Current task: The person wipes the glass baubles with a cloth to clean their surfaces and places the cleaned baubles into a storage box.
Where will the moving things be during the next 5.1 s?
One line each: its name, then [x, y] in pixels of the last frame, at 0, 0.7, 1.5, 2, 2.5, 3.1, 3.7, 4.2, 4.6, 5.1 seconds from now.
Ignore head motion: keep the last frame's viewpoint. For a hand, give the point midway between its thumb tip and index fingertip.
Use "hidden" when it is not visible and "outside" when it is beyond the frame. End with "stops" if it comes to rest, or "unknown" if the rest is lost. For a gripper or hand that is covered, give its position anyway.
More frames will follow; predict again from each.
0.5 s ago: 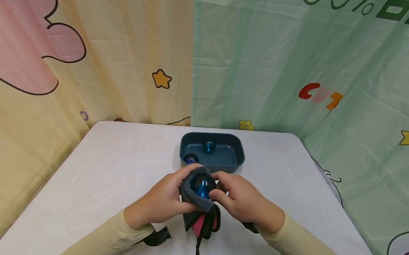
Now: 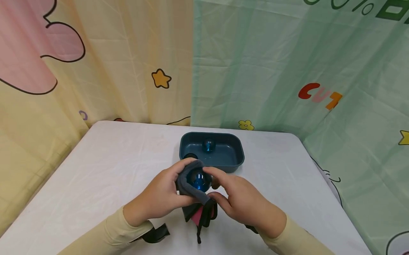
large blue glass bauble: [199, 181] [202, 182] [202, 182] [201, 181] [202, 182] [200, 183] [202, 180] [225, 150] [226, 145] [222, 148]
gray and pink cleaning cloth: [197, 198] [199, 201] [199, 201] [199, 199] [199, 200] [196, 201] [194, 197] [142, 171] [141, 172] [154, 177]
left hand: [200, 180] [203, 182] [203, 183] [201, 180] [202, 181] [201, 183] [197, 181] [146, 158] [149, 160] [162, 177]
right hand: [204, 184] [205, 182] [205, 184] [205, 183] [204, 181] [202, 182] [202, 181] [224, 152] [225, 145] [219, 149]

